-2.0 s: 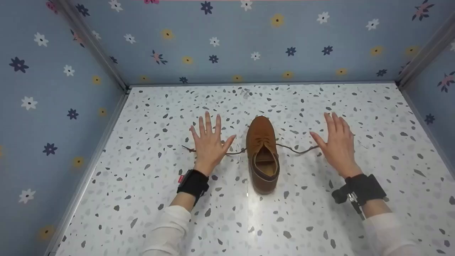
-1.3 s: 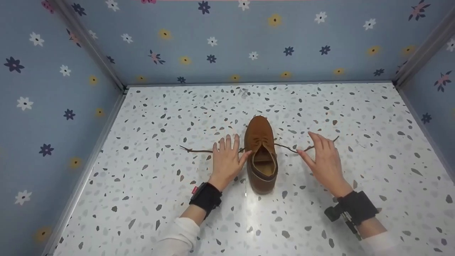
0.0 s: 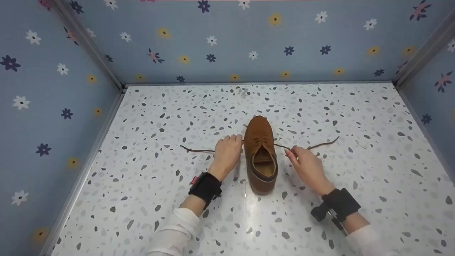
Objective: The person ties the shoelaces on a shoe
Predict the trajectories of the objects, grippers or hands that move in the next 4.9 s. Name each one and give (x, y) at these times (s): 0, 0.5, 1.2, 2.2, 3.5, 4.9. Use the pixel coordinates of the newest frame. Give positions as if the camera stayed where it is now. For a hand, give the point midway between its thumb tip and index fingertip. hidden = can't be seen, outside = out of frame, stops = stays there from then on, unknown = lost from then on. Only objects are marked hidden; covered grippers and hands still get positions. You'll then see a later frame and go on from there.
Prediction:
brown shoelace: (262, 142) (261, 142) (261, 142) (261, 141) (265, 132) (265, 134)
left hand: (236, 138) (235, 136) (234, 135) (246, 123) (261, 128) (261, 128)
right hand: (282, 151) (278, 147) (276, 130) (277, 118) (258, 101) (263, 128)

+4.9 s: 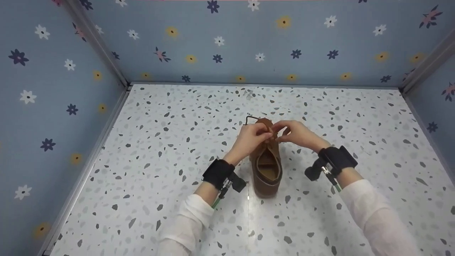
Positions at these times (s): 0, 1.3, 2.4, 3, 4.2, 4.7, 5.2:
right hand: (269, 131) (283, 123) (279, 155) (280, 171) (293, 156) (295, 147) (285, 139)

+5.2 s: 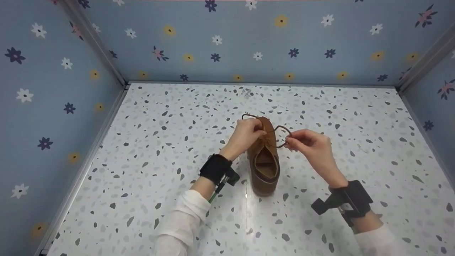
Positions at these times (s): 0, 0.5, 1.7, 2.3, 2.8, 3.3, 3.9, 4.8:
right hand: (283, 137) (271, 140) (263, 140) (265, 143) (269, 132) (263, 134) (262, 136) (282, 132)

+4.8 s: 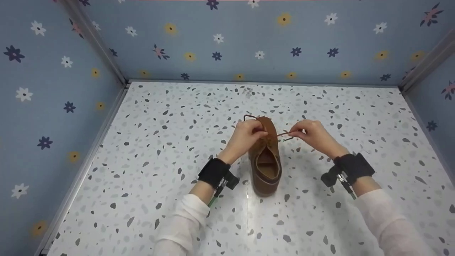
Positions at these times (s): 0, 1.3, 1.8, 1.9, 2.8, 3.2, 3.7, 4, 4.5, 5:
left hand: (260, 130) (253, 131) (250, 134) (249, 135) (245, 139) (245, 139) (244, 140) (244, 140) (247, 137) (249, 136)
right hand: (284, 132) (318, 142) (333, 145) (335, 146) (346, 146) (348, 146) (350, 149) (346, 150) (331, 155) (321, 153)

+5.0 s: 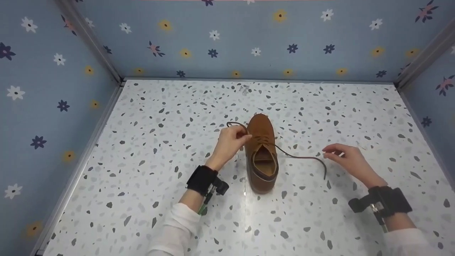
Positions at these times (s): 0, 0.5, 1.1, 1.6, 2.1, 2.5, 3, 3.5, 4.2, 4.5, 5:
brown shoelace: (264, 142) (263, 142) (263, 142) (263, 142) (264, 141) (265, 141) (265, 139) (264, 132) stops
left hand: (245, 133) (245, 132) (246, 131) (244, 132) (244, 131) (249, 130) (253, 130) (255, 128) stops
right hand: (318, 150) (299, 153) (279, 150) (278, 153) (290, 142) (291, 126) (285, 109) (255, 111) (244, 116) (256, 118) (265, 123)

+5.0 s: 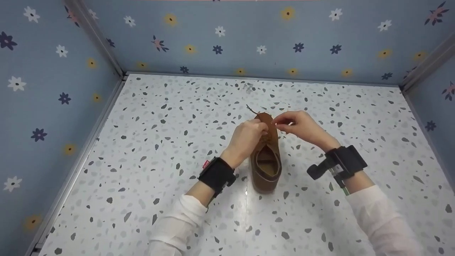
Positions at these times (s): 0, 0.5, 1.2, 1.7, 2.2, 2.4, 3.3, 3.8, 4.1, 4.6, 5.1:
brown shoelace: (268, 133) (267, 134) (265, 134) (263, 135) (262, 134) (262, 135) (261, 135) stops
left hand: (263, 129) (265, 128) (260, 124) (250, 115) (244, 124) (244, 127) (239, 131) (236, 130) (236, 131) (239, 136) (246, 143)
right hand: (269, 122) (265, 131) stops

